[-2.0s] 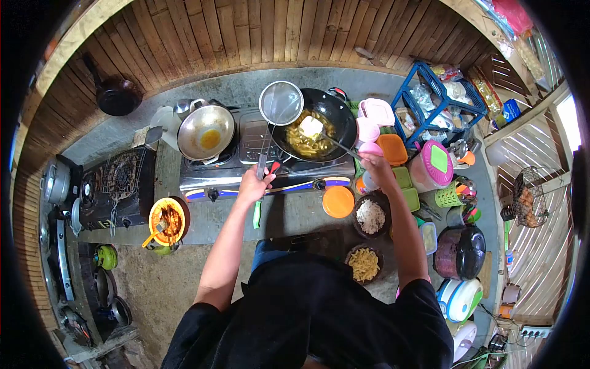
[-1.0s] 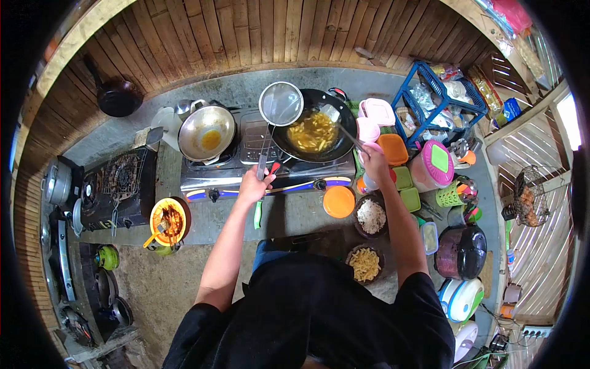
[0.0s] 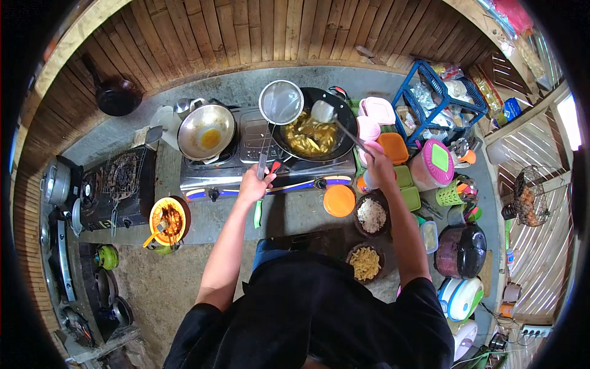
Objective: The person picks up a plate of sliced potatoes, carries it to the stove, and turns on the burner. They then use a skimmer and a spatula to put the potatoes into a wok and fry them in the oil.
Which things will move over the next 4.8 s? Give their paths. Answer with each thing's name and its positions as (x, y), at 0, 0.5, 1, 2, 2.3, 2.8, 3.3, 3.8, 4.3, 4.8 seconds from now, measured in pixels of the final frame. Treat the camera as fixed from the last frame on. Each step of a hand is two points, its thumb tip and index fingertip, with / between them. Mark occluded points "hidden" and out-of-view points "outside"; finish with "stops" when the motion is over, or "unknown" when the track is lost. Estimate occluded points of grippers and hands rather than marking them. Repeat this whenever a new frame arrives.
long-handled metal spatula: (340, 126) (332, 134) (338, 131) (355, 134) (333, 141) (339, 138) (347, 125) (333, 131) (329, 145) (343, 145)
left hand: (274, 173)/(267, 172) (274, 173)/(267, 172) (271, 167)/(267, 169) (276, 173)/(262, 173) (275, 177)/(263, 176) (275, 175)/(263, 176) (273, 173)/(261, 174) (271, 172)/(260, 174) (270, 170)/(259, 171) (266, 169)/(255, 168)
right hand: (366, 152)/(366, 146) (361, 156)/(359, 149) (366, 152)/(365, 145) (371, 157)/(372, 150) (364, 158)/(362, 151) (358, 153)/(357, 147) (364, 146)/(365, 139) (360, 155)/(359, 147) (345, 167)/(347, 162) (355, 166)/(358, 162)

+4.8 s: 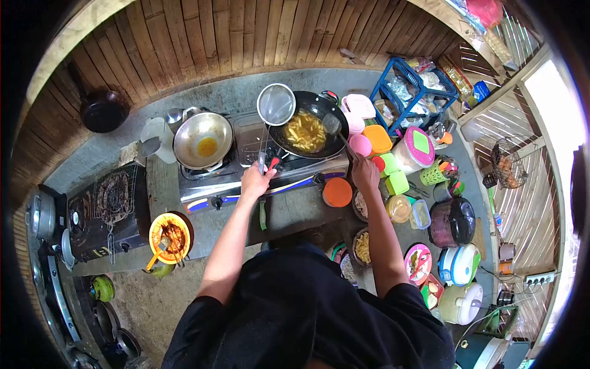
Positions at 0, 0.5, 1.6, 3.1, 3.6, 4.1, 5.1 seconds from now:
long-handled metal spatula: (343, 139) (340, 132) (326, 147) (335, 133) (325, 142) (332, 140) (328, 132)
right hand: (356, 156)/(357, 152) (358, 154)/(357, 150) (344, 158)/(342, 155) (355, 155)/(355, 151) (353, 158)/(351, 153) (349, 151)/(350, 147) (352, 152)/(351, 148)

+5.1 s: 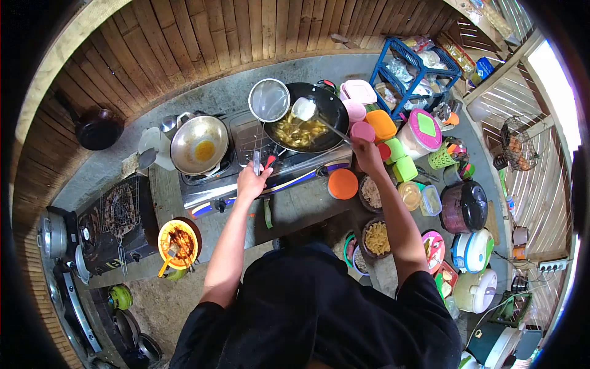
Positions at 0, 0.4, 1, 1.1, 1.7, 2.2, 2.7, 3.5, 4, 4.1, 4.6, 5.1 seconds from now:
long-handled metal spatula: (325, 124) (329, 130) (335, 119) (324, 122) (339, 124) (337, 118) (323, 129) (337, 117) (322, 130) (329, 121) (322, 124) (330, 131)

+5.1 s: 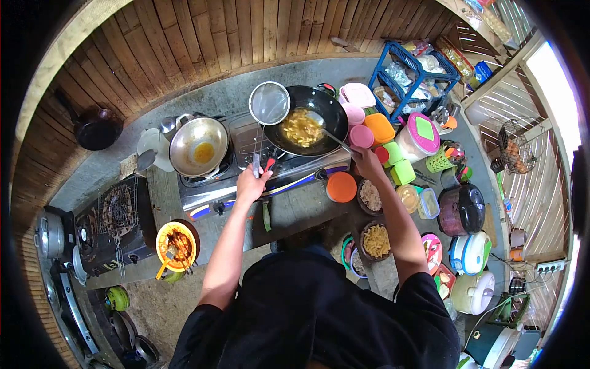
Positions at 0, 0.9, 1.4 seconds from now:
long-handled metal spatula: (330, 135) (335, 123) (325, 137)

